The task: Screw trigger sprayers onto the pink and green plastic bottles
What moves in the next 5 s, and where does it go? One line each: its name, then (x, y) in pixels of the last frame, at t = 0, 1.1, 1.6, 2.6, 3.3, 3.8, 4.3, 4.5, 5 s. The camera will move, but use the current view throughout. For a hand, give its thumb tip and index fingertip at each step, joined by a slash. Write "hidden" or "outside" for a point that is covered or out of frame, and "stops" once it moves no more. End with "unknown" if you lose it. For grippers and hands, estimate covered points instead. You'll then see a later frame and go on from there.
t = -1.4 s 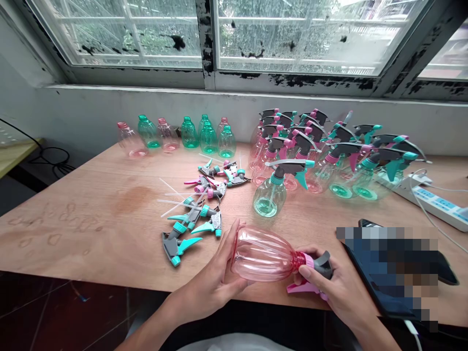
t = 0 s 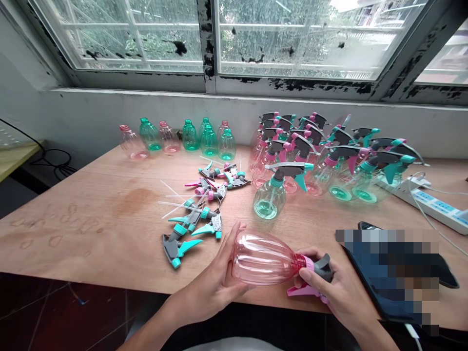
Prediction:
left hand: (251, 283)/(238, 225) (254, 288)/(236, 224) (255, 293)/(235, 223) (248, 283)/(238, 225) (255, 292)/(237, 223) (251, 283)/(239, 225) (249, 283)/(239, 226) (251, 287)/(236, 224) (253, 287)/(235, 222)

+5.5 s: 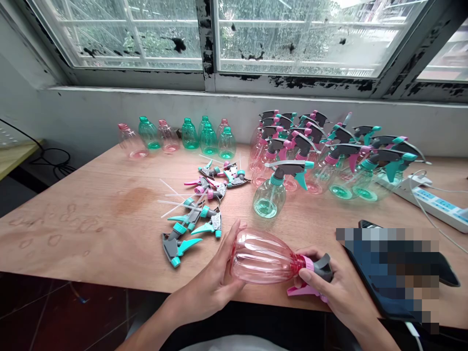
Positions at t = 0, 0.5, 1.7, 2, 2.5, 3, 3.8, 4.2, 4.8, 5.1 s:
left hand: (247, 281)/(236, 223) (247, 280)/(237, 223) (250, 286)/(236, 223) (253, 288)/(238, 224) (255, 288)/(238, 223) (254, 289)/(238, 224) (251, 284)/(238, 223) (249, 280)/(238, 223) (250, 281)/(237, 222) (254, 287)/(238, 224)

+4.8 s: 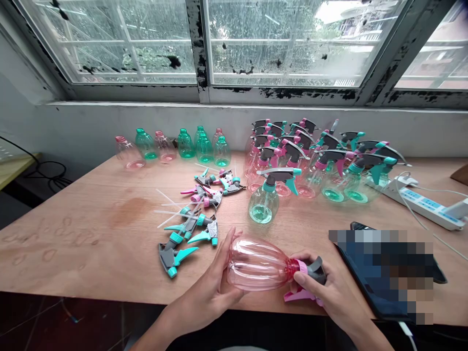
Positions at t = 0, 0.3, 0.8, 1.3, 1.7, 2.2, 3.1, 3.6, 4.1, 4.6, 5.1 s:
left hand: (246, 288)/(232, 229) (250, 294)/(234, 232) (250, 295)/(232, 232) (251, 298)/(232, 231) (248, 295)/(232, 231) (247, 291)/(233, 232) (246, 289)/(233, 231) (247, 290)/(234, 231) (249, 300)/(236, 233) (249, 300)/(233, 232) (246, 288)/(232, 231)

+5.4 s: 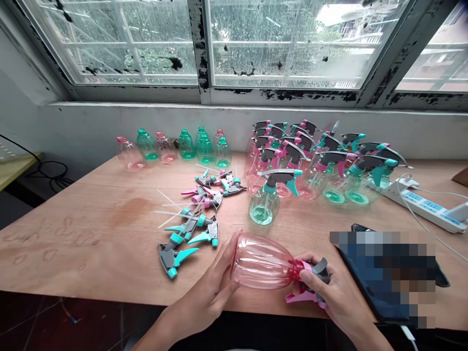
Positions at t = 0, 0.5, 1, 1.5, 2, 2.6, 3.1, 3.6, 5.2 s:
pink plastic bottle: (264, 261) (262, 267) (260, 268) (258, 269) (256, 266) (259, 263) (259, 264) (247, 253) (250, 272)
pink and gray trigger sprayer: (314, 276) (313, 278) (312, 279) (311, 280) (310, 279) (311, 277) (311, 279) (294, 265) (301, 267)
left hand: (242, 282)/(238, 235) (245, 291)/(237, 234) (246, 294)/(237, 234) (249, 303)/(236, 233) (251, 298)/(234, 228) (250, 291)/(235, 230) (250, 298)/(229, 230) (233, 273)/(223, 227) (253, 315)/(235, 246)
right hand: (298, 268)/(294, 269) (296, 272)/(292, 271) (293, 275)/(291, 274) (291, 279)/(289, 276) (289, 282)/(287, 273) (294, 279)/(290, 271) (292, 282)/(287, 271) (295, 268)/(292, 262) (296, 271)/(298, 264)

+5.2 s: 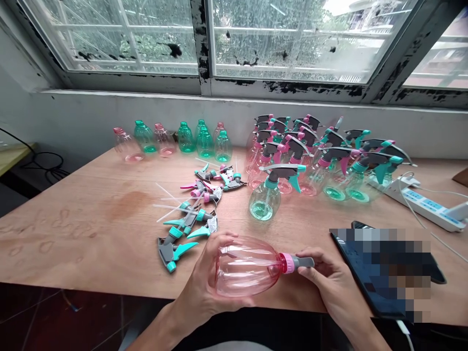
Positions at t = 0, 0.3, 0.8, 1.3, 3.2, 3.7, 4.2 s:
pink plastic bottle: (248, 266) (248, 267) (262, 260) hidden (295, 204) stops
pink and gray trigger sprayer: (299, 262) (299, 260) (327, 247) hidden (324, 179) stops
green plastic bottle: (186, 138) (186, 138) (186, 138) (186, 138) (186, 138) (184, 137) (173, 129)
left hand: (253, 310)/(235, 242) (254, 315)/(232, 241) (250, 309)/(239, 234) (254, 300)/(246, 238) (170, 127)/(167, 117) (190, 128)/(188, 123) (172, 150)/(169, 114)
right hand: (296, 267)/(298, 260) (297, 263)/(297, 253) (327, 261)/(330, 243) unknown

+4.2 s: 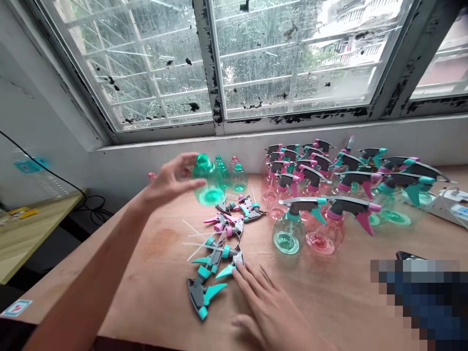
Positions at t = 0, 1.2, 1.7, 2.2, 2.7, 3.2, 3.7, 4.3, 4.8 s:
green plastic bottle: (208, 181) (278, 296) (279, 293) (277, 294) (278, 304) (284, 312) (285, 309) (287, 306) (288, 305)
teal and gray trigger sprayer: (235, 261) outside outside (420, 331) (412, 316) (365, 310) stops
left hand: (205, 195)/(200, 165) (288, 343)/(268, 270) (279, 329)/(270, 269) (278, 327)/(268, 267) (273, 333)/(275, 280) outside/(255, 264) outside/(260, 269) (275, 349)/(253, 264) (268, 334)/(254, 266)
right hand: (243, 313)/(233, 274) outside/(398, 330) unknown

